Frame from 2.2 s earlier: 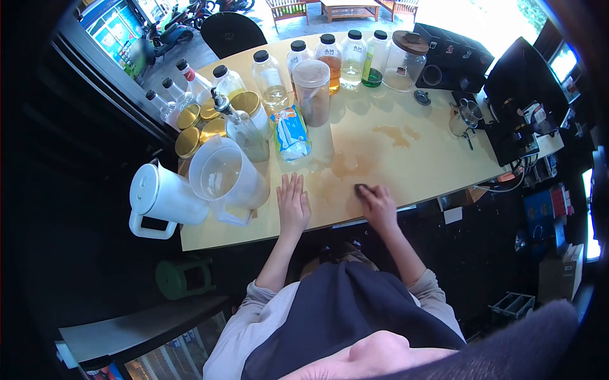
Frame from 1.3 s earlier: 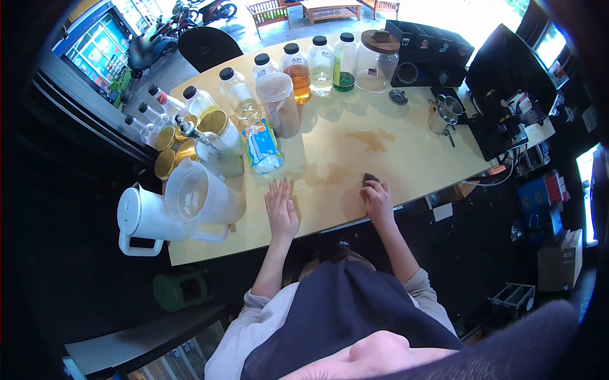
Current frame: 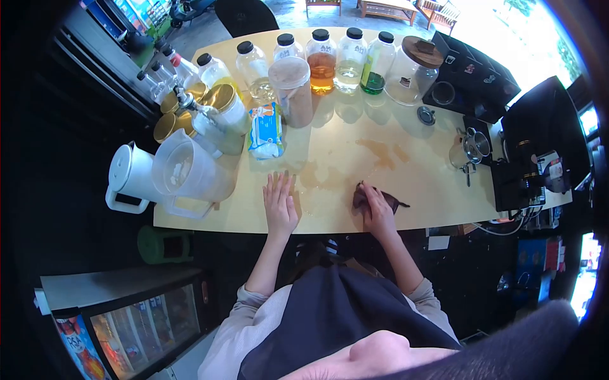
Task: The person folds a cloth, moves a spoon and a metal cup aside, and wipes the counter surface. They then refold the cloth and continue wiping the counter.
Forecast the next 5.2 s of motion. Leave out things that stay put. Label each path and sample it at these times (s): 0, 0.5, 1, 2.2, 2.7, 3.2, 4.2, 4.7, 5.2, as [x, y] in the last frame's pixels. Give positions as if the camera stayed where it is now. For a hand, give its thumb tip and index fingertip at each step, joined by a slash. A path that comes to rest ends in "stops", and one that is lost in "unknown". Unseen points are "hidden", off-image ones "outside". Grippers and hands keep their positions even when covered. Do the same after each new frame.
dark brown cloth: [375, 199] [382, 196] [384, 208] [341, 220] [328, 220] [378, 204] [371, 192] [359, 208] [351, 157]
right hand: [365, 204]/[363, 180] [376, 201]/[367, 181] [372, 218]/[369, 197] [335, 238]/[321, 225] [315, 234]/[304, 217] [361, 207]/[369, 185] [362, 199]/[355, 182] [351, 215]/[341, 200] [341, 155]/[337, 140]

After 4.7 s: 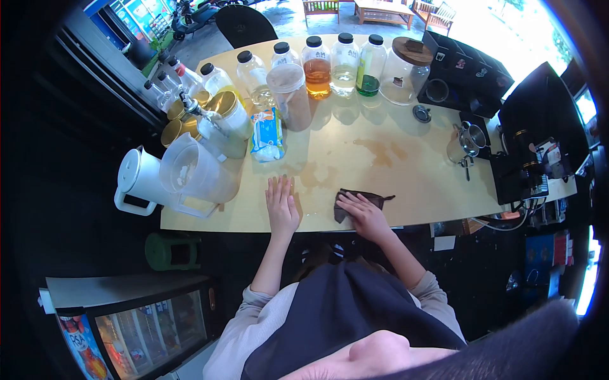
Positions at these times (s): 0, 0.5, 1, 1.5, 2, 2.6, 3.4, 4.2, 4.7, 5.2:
dark brown cloth: [358, 204] [349, 156] [367, 178] [355, 171] [354, 171] [353, 182] [317, 165] [312, 188] [332, 186] [328, 188]
right hand: [351, 212]/[340, 197] [339, 154]/[334, 140] [354, 182]/[351, 166] [345, 175]/[338, 157] [338, 174]/[337, 160] [339, 175]/[342, 162] [307, 155]/[308, 149] [319, 179]/[312, 175] [322, 189]/[314, 178] [318, 195]/[312, 187]

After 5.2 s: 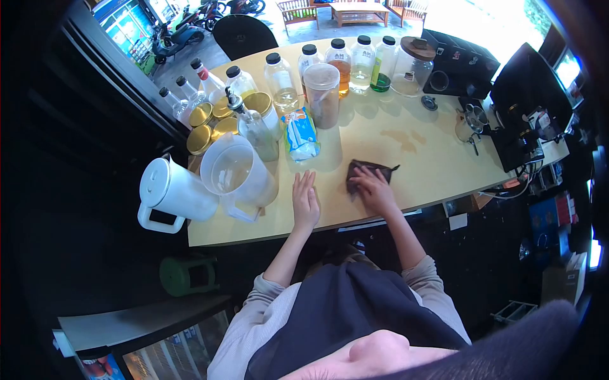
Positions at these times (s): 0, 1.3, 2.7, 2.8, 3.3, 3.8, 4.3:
dark brown cloth: [368, 176] [364, 189] [350, 158] [341, 175] [344, 165] [382, 189] [420, 204]
right hand: [360, 184]/[353, 177] [377, 182]/[371, 167] [348, 170]/[335, 156] [345, 189]/[327, 177] [340, 181]/[325, 163] [384, 204]/[366, 186] [429, 212]/[415, 200]

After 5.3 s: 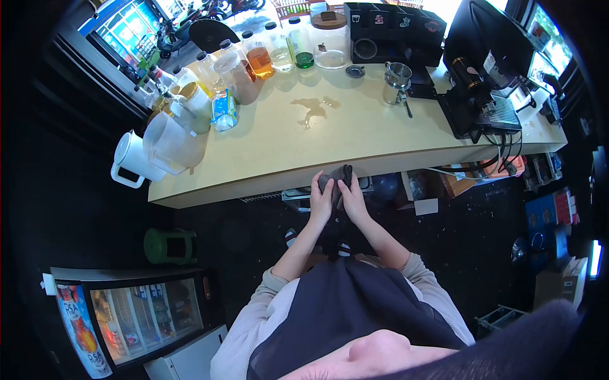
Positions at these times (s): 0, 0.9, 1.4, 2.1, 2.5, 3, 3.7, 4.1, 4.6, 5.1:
left hand: [330, 178]/[322, 168] [325, 168]/[329, 164] [324, 164]/[333, 172] [321, 165]/[329, 177] [322, 165]/[329, 177] [321, 164]/[331, 173] [316, 158]/[326, 164] [323, 167]/[320, 166] [320, 170]/[322, 165] [324, 167]/[324, 162]
right hand: [343, 176]/[345, 166] [333, 165]/[336, 162] [336, 163]/[338, 166] [340, 159]/[334, 174] [340, 160]/[335, 174] [338, 157]/[333, 167] [330, 161]/[329, 159] [330, 165]/[335, 157] [336, 160]/[334, 155] [330, 167]/[330, 159]

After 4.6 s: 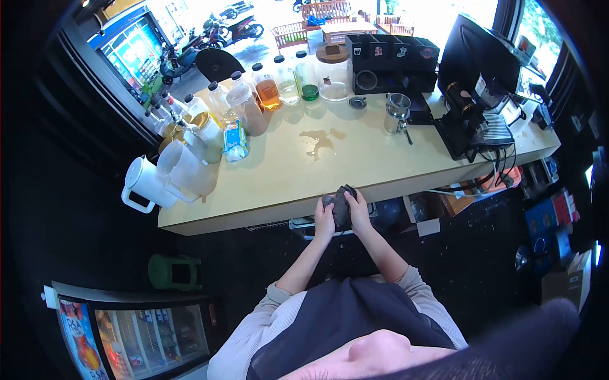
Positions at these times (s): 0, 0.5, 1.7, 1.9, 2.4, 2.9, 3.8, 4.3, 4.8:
left hand: [331, 198]/[332, 194] [335, 195]/[334, 191] [333, 192]/[338, 209] [325, 194]/[334, 204] [325, 199]/[319, 193] [319, 195]/[338, 195] [346, 204]/[340, 197] [330, 196]/[329, 195] [324, 193]/[332, 199]
right hand: [346, 189]/[343, 184] [341, 195]/[341, 188] [347, 190]/[343, 201] [343, 191]/[339, 193] [350, 195]/[344, 195] [355, 201]/[356, 182] [355, 192]/[353, 187] [342, 195]/[343, 192] [353, 186]/[344, 186]

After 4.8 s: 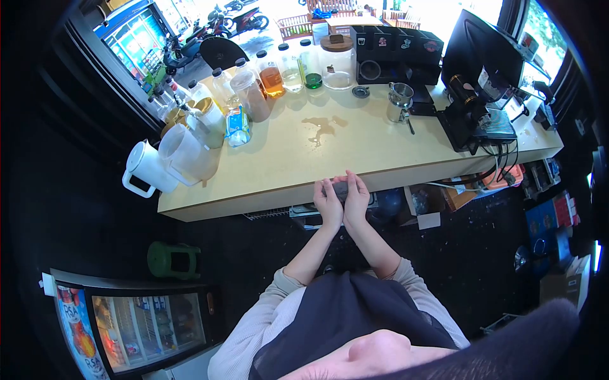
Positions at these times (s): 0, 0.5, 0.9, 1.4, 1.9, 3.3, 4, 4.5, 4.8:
dark brown cloth: [341, 191] [341, 200] [342, 205] [346, 202] [346, 204] [348, 218] [332, 199] [316, 196] [321, 199]
left hand: [325, 176]/[333, 184] [329, 179]/[334, 191] [352, 217]/[351, 211] [345, 198]/[354, 202] [351, 205]/[352, 208] [356, 217]/[352, 225] [337, 206]/[331, 202] [308, 193]/[313, 189] [309, 189]/[317, 189]
right hand: [354, 170]/[345, 170] [358, 168]/[352, 184] [341, 172]/[339, 180] [352, 176]/[337, 167] [343, 186]/[330, 173] [343, 187]/[346, 201] [338, 190]/[343, 182] [341, 184]/[339, 186] [328, 188]/[327, 187]

